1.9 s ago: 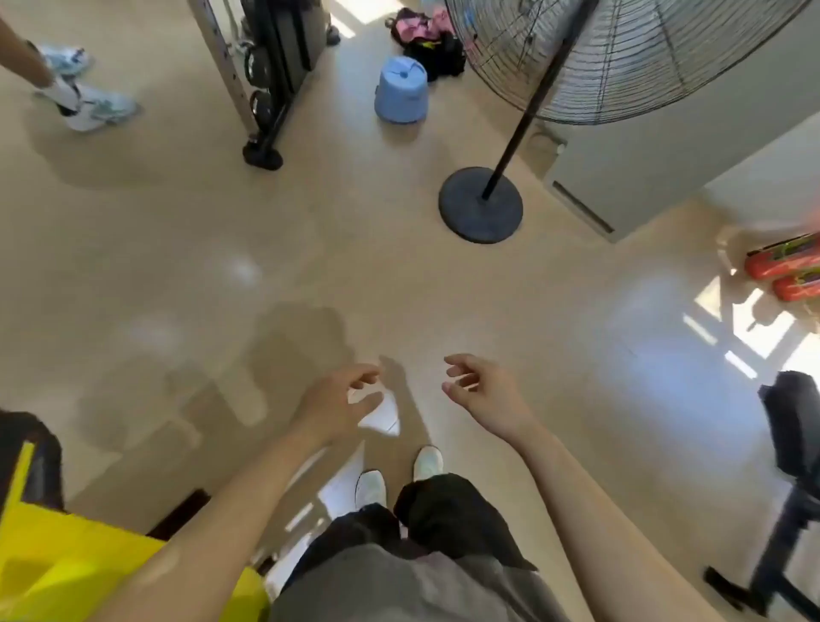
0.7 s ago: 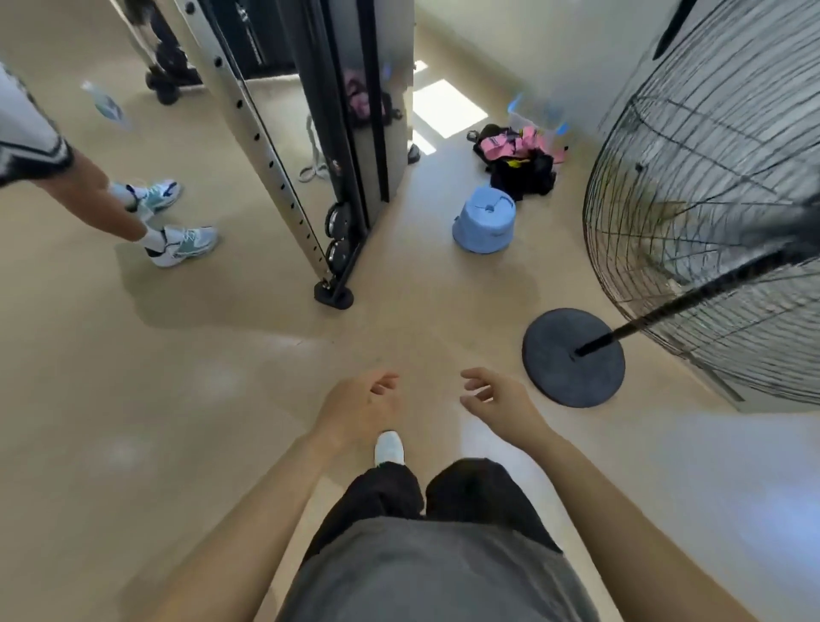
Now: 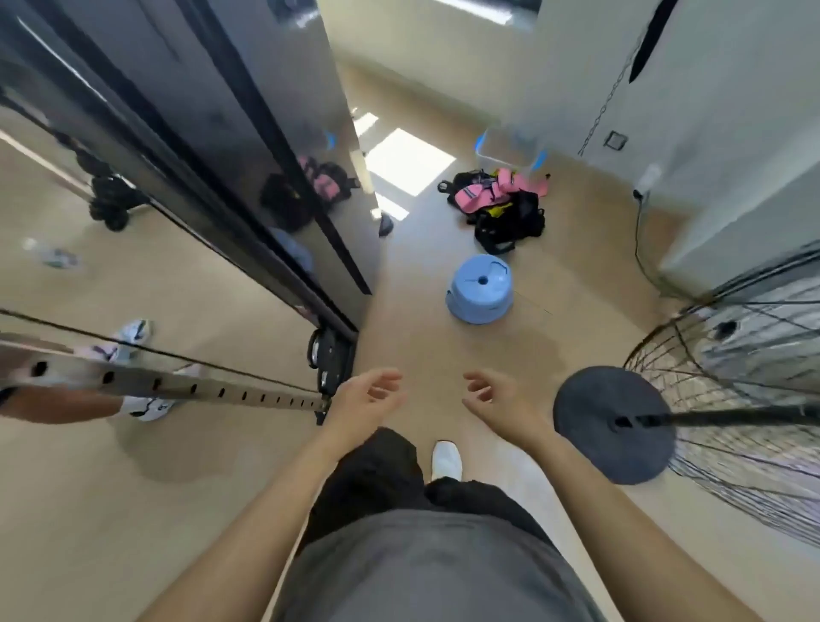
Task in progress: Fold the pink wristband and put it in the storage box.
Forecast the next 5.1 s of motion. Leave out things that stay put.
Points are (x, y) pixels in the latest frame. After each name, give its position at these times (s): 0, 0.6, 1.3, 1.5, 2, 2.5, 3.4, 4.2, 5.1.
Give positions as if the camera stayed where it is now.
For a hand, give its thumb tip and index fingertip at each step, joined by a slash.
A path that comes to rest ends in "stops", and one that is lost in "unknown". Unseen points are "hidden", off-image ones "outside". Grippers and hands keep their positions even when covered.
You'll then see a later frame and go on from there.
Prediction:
pink wristband: (497, 191) (497, 191) (497, 191) (497, 191) (497, 191) (500, 191) (517, 127) (522, 113) (509, 128)
left hand: (400, 394)/(403, 378) (458, 191)/(462, 185) (528, 91)/(529, 92) (523, 72)/(525, 74) (500, 97)/(499, 100) (485, 186)/(478, 180) (516, 108)/(508, 111) (515, 77)/(517, 78) (506, 107)/(506, 108)
right hand: (466, 398)/(466, 377) (516, 222)/(524, 220) (582, 100)/(584, 101) (571, 78)/(572, 81) (533, 97)/(533, 99) (512, 187)/(510, 183) (533, 115)/(530, 114) (530, 103)/(530, 90) (528, 121)/(522, 113)

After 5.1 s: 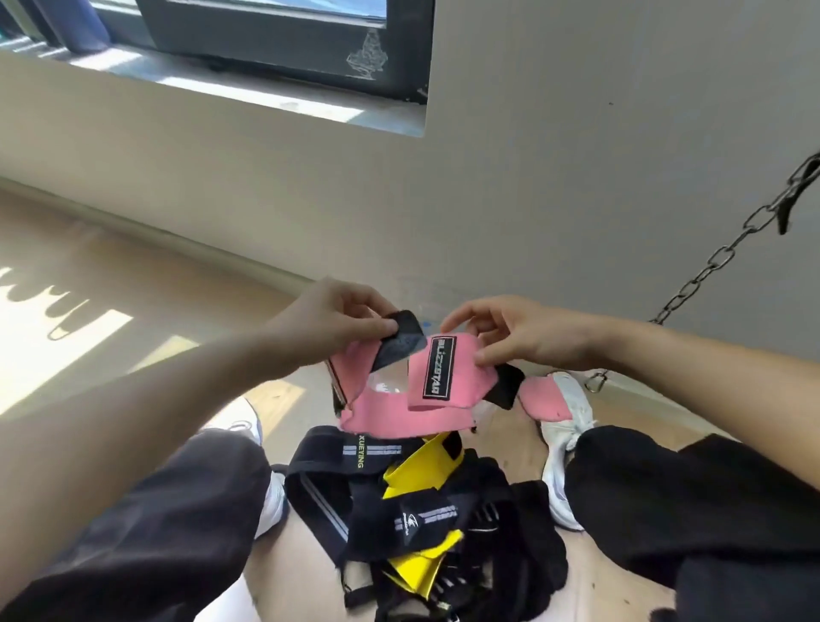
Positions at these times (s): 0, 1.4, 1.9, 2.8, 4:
pink wristband: (416, 385) (409, 411) (436, 373) (452, 342) (484, 426)
left hand: (391, 327)/(393, 326) (437, 338)/(430, 341) (417, 265)/(421, 282) (443, 306)/(443, 305) (465, 277)/(465, 301)
right hand: (475, 360)/(446, 336) (451, 317)/(452, 317) (471, 273)/(457, 277) (500, 229)/(487, 237) (506, 267)/(517, 283)

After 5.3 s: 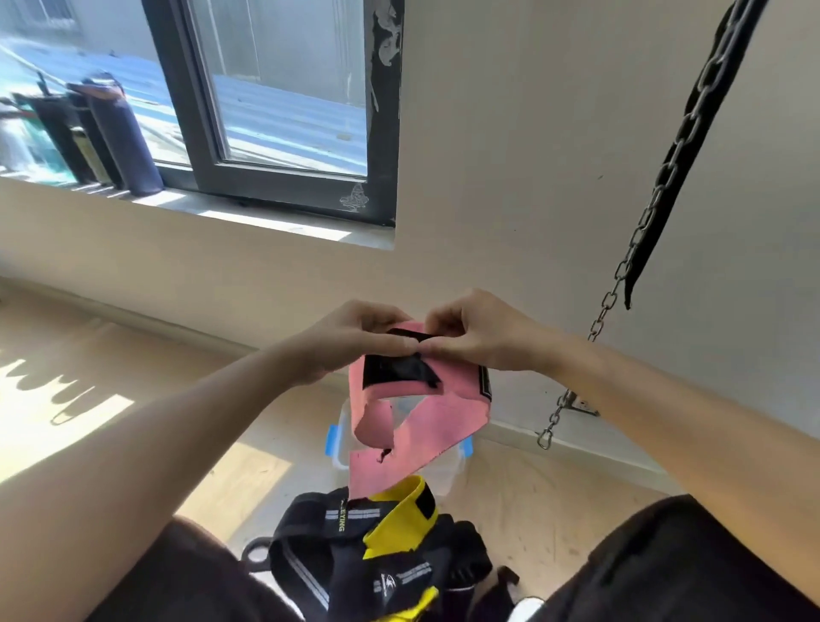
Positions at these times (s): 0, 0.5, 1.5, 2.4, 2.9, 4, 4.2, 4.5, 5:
pink wristband: (416, 391) (416, 378) (416, 426) (445, 426) (432, 426) (438, 411) (435, 417) (424, 414) (402, 387)
left hand: (417, 340)/(417, 343) (400, 351)/(404, 349) (428, 383)/(426, 393) (394, 400)/(395, 405) (408, 379)/(401, 374) (389, 374)/(395, 370) (403, 373)/(407, 369) (402, 373)/(401, 383) (391, 330)/(394, 337)
right hand: (420, 347)/(435, 352) (414, 367)/(414, 350) (441, 399)/(432, 397) (451, 385)/(451, 388) (413, 386)/(416, 389) (437, 371)/(429, 371) (430, 381)/(422, 380) (416, 381)/(411, 377) (407, 366)/(403, 342)

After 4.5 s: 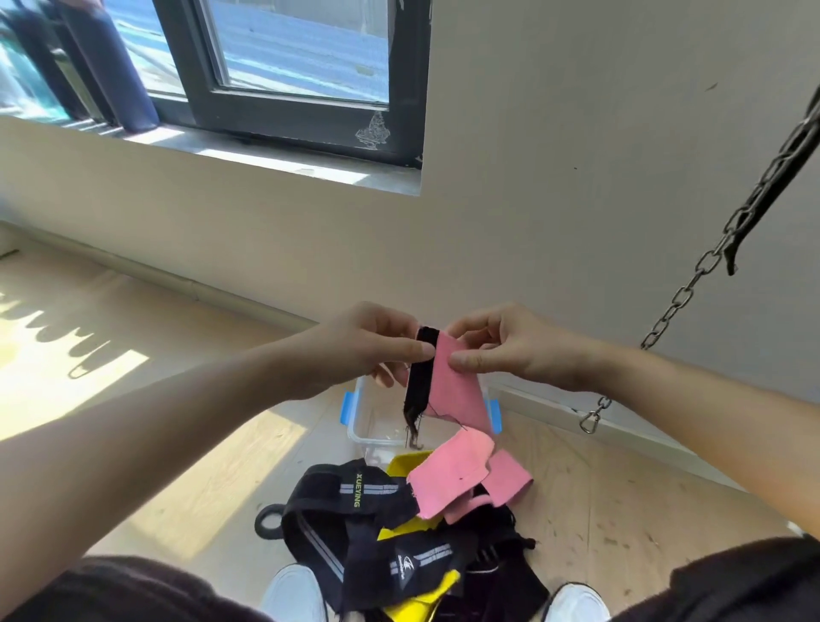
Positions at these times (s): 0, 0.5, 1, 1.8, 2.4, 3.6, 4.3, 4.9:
pink wristband: (455, 404) (428, 370) (430, 378) (430, 366) (430, 369) (431, 362) (434, 364) (444, 344)
left hand: (428, 351)/(426, 365) (415, 295)/(418, 304) (422, 327)/(433, 312) (427, 330)/(432, 319) (419, 329)/(428, 308) (422, 325)/(426, 294) (430, 303)/(432, 307) (437, 321)/(425, 265)
right hand: (446, 362)/(439, 355) (435, 343)/(430, 311) (451, 329)/(438, 319) (444, 323)/(434, 313) (456, 293)/(431, 331) (454, 291)/(426, 323) (452, 331)/(444, 302) (466, 292)/(452, 276)

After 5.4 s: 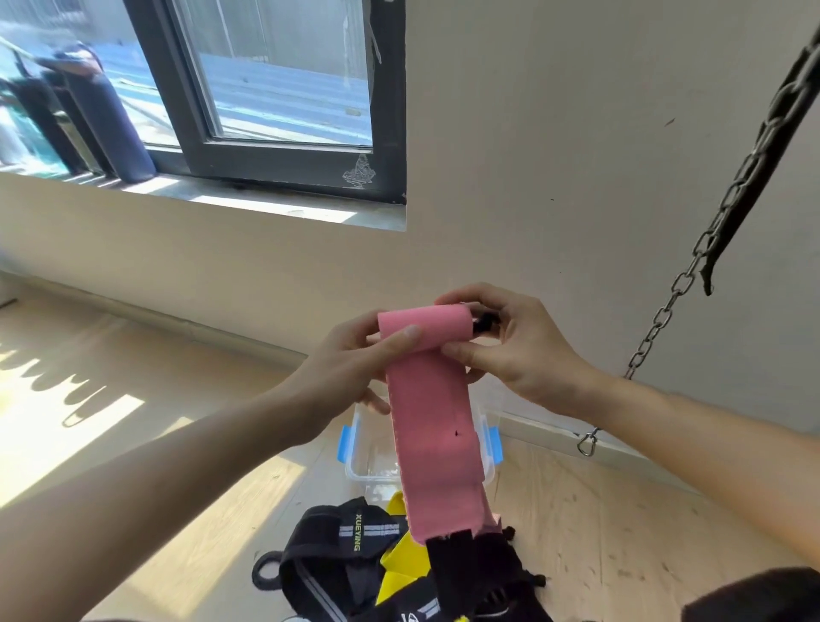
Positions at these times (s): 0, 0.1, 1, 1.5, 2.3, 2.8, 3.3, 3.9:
pink wristband: (430, 391) (430, 391) (429, 383) (425, 390) (420, 386) (420, 380) (427, 371) (424, 381)
left hand: (418, 332)/(427, 328) (419, 344)/(423, 327) (426, 324)/(440, 340) (422, 354)/(427, 327) (419, 321)/(440, 334) (421, 356)/(417, 315) (415, 340)/(435, 336) (431, 367)/(415, 333)
right hand: (445, 348)/(437, 309) (442, 352)/(433, 315) (442, 366)/(435, 317) (445, 325)/(414, 348) (433, 372)/(423, 322) (435, 351)/(419, 321) (444, 369)/(432, 323) (445, 334)/(421, 340)

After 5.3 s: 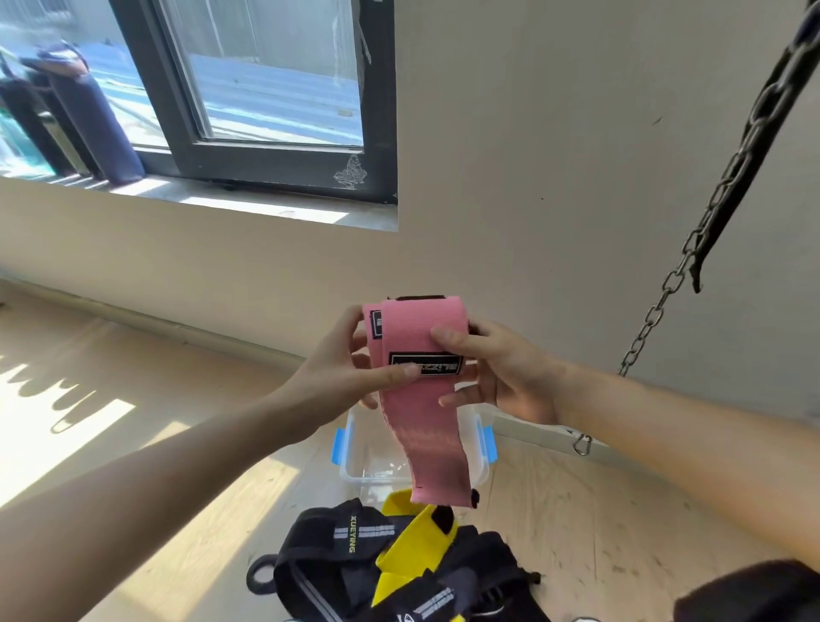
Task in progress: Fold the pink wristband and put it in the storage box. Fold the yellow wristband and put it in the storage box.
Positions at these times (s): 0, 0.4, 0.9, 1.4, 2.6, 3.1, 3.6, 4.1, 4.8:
pink wristband: (419, 359) (415, 365) (418, 352) (414, 361) (419, 351) (424, 357) (397, 382) (393, 434) (377, 448)
left hand: (420, 373)/(399, 316) (415, 337)/(428, 340) (416, 389)/(406, 316) (416, 338)/(427, 343) (412, 344)/(411, 340) (419, 389)/(407, 322) (402, 393)/(386, 402) (373, 467)/(361, 440) (354, 493)/(367, 469)
right hand: (429, 334)/(413, 331) (433, 376)/(421, 316) (435, 336)/(417, 335) (430, 370)/(429, 313) (440, 398)/(427, 315) (443, 350)/(425, 340) (400, 367)/(414, 362) (392, 435)/(401, 413) (387, 457)/(389, 434)

